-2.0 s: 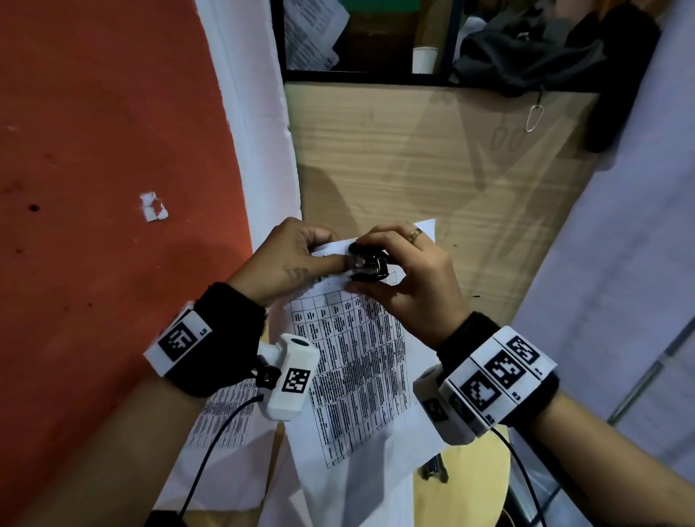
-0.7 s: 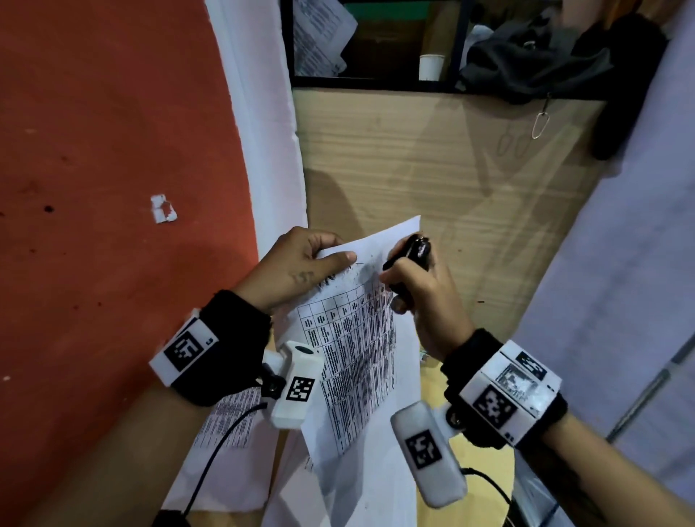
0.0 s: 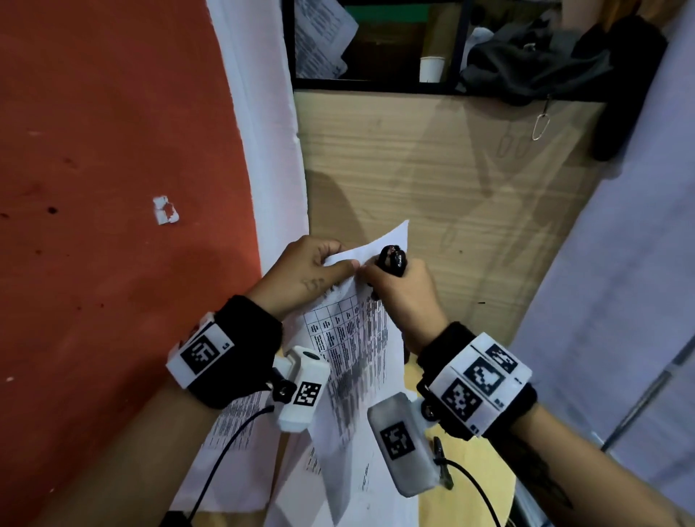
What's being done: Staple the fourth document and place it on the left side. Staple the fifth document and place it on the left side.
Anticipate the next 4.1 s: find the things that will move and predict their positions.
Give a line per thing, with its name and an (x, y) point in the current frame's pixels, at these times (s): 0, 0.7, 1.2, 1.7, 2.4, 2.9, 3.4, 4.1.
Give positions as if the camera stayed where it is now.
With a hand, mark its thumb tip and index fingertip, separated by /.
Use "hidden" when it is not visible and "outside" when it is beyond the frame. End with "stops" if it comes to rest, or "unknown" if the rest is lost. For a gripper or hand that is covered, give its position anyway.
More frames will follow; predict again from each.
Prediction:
black staple remover: (391, 262) (384, 269) (353, 297) (400, 266) (414, 270) (408, 279) (406, 365) (397, 417)
printed ADMIN document: (350, 359) (360, 363) (351, 357) (358, 356) (352, 371) (357, 356) (286, 378) (200, 434)
left hand: (356, 261)/(350, 276) (364, 266)/(349, 278) (357, 271)/(353, 286) (366, 264)/(364, 274) (384, 267)/(380, 275) (360, 260)/(353, 276) (312, 295)/(297, 297) (238, 351)/(234, 351)
right hand: (357, 264)/(362, 280) (362, 268)/(366, 272) (358, 293)/(363, 288) (364, 265)/(367, 278) (375, 273)/(381, 275) (387, 275)/(391, 286) (394, 381)/(406, 382) (393, 430)/(400, 433)

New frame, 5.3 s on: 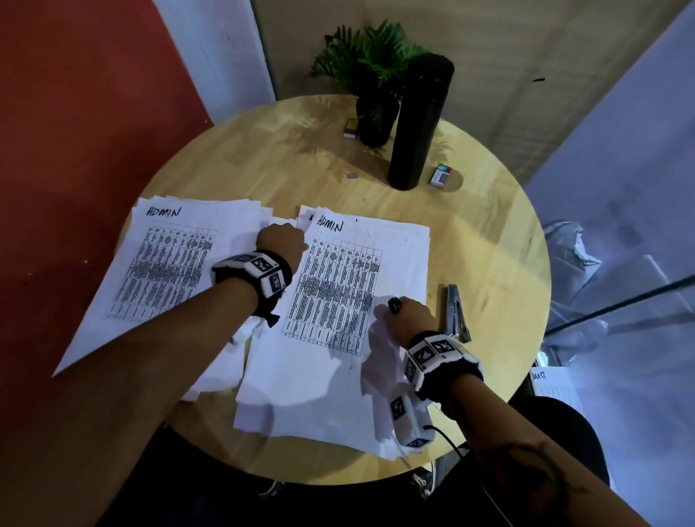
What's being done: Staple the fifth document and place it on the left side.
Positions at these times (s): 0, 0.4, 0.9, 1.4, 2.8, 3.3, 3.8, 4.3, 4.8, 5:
black staple remover: (395, 305) (397, 305) (447, 249) (502, 169) hidden hidden hidden hidden hidden hidden
printed ADMIN document: (337, 321) (339, 322) (337, 277) (338, 214) (283, 291) hidden hidden hidden hidden hidden
left hand: (306, 239)/(293, 236) (312, 274)/(302, 264) (292, 227)/(288, 219) (262, 196)/(251, 173) unknown
right hand: (386, 308)/(392, 319) (386, 309)/(393, 323) (425, 254)/(425, 253) (461, 159)/(477, 163) unknown

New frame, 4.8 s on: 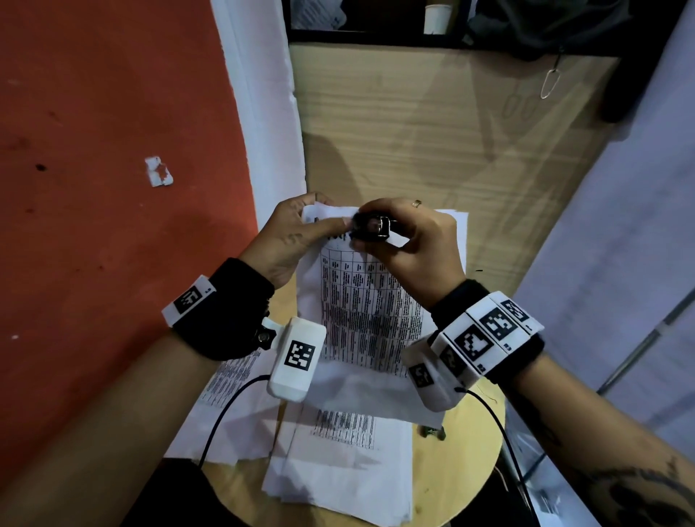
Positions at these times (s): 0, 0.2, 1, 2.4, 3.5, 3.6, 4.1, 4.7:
black staple remover: (371, 227) (379, 225) (384, 225) (381, 229) (381, 226) (381, 228) (378, 227) (408, 199)
printed ADMIN document: (371, 313) (379, 315) (365, 308) (341, 301) (371, 331) (368, 330) (373, 343) (373, 337)
left hand: (352, 222)/(336, 217) (353, 224)/(335, 216) (355, 215)/(325, 208) (363, 227)/(348, 211) (370, 227)/(357, 231) (365, 232)/(355, 233) (360, 230)/(356, 232) (357, 228)/(352, 233)
right hand: (353, 237)/(361, 211) (353, 242)/(360, 211) (357, 235)/(370, 212) (361, 260)/(366, 226) (366, 242)/(369, 207) (366, 243)/(367, 210) (362, 239)/(364, 215) (373, 218)/(391, 189)

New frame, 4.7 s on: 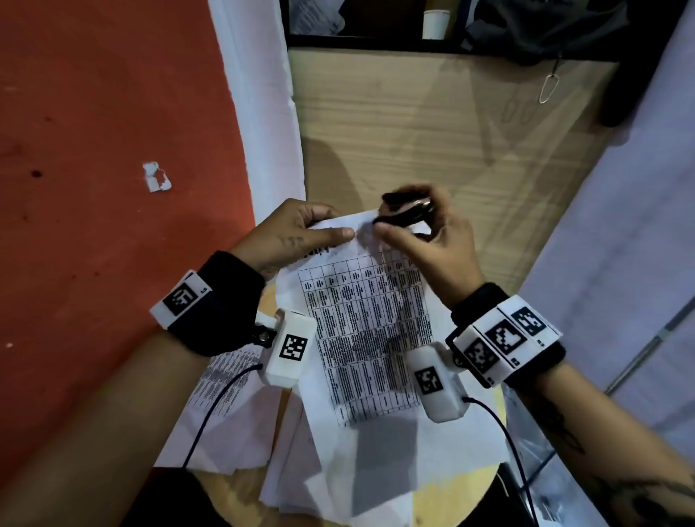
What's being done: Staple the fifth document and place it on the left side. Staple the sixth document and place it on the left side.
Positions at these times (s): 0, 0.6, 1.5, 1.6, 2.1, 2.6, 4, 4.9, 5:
black staple remover: (406, 208) (396, 230) (363, 251) (374, 243) (367, 272) (388, 291) (384, 389) (374, 444) (373, 445)
printed ADMIN document: (371, 348) (363, 330) (369, 342) (369, 342) (362, 345) (338, 322) (228, 357) (217, 391) (217, 391)
left hand: (355, 237)/(350, 241) (363, 229)/(357, 239) (349, 235)/(347, 244) (349, 238)/(347, 244) (366, 249)/(357, 262) (333, 229)/(322, 236) (213, 340)/(202, 333) (329, 375)/(308, 367) (334, 374)/(310, 370)
right hand: (371, 226)/(389, 197) (362, 238)/(366, 241) (346, 247)/(352, 243) (351, 238)/(356, 238) (351, 263)/(361, 260) (373, 301)/(384, 307) (369, 391)/(366, 396) (374, 441)/(368, 428) (376, 441)/(368, 428)

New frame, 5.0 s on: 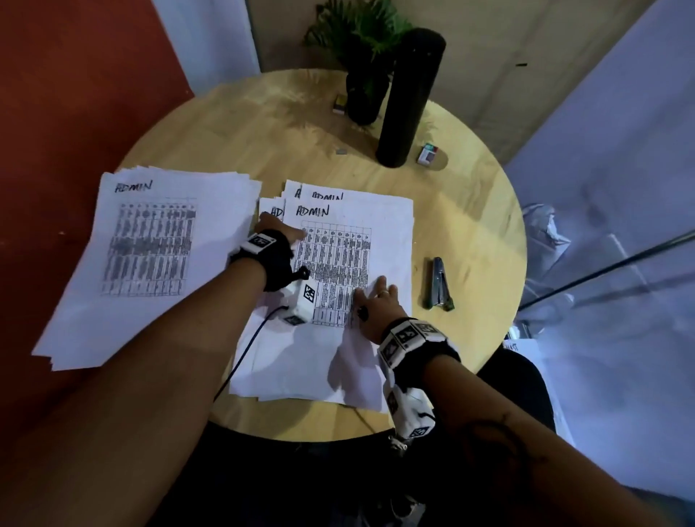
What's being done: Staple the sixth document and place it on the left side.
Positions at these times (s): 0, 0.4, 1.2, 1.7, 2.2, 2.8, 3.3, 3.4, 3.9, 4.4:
black staple remover: (363, 313) (360, 315) (455, 168) (509, 109) (614, 31) outside outside (669, 61) hidden hidden
printed ADMIN document: (331, 296) (327, 295) (330, 213) (334, 143) (345, 122) (349, 95) (344, 123) (340, 129) (307, 133) (340, 190)
left hand: (308, 231)/(276, 226) (299, 255)/(282, 245) (278, 186)/(269, 157) (235, 114)/(156, 49) outside unknown
right hand: (367, 310)/(357, 293) (366, 319)/(357, 295) (405, 165)/(426, 152) (448, 96)/(487, 97) (524, 6)/outside outside outside outside unknown

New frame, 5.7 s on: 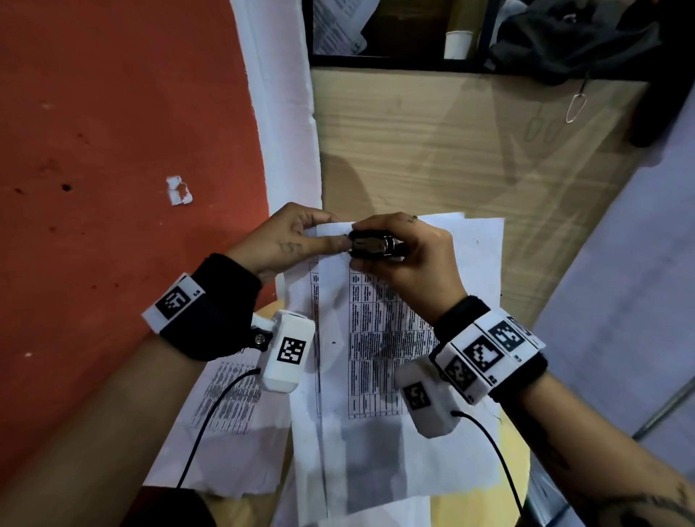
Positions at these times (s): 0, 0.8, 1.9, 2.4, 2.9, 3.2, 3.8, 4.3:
black staple remover: (376, 246) (376, 230) (383, 256) (378, 251) (379, 244) (370, 239) stops
printed ADMIN document: (396, 353) (375, 333) (369, 319) (360, 304) (368, 312) (372, 318) (380, 334) (392, 344)
left hand: (349, 244)/(356, 239) (368, 240)/(364, 234) (346, 227)/(342, 233) (344, 234)/(344, 238) (357, 243)/(356, 240) (359, 238)/(356, 236) (367, 243)/(362, 237) (358, 244)/(364, 235)
right hand: (349, 260)/(353, 225) (346, 245)/(362, 227) (358, 267)/(374, 242) (362, 275)/(366, 237) (357, 265)/(369, 228) (353, 261)/(356, 214) (358, 256)/(356, 216) (358, 252)/(357, 219)

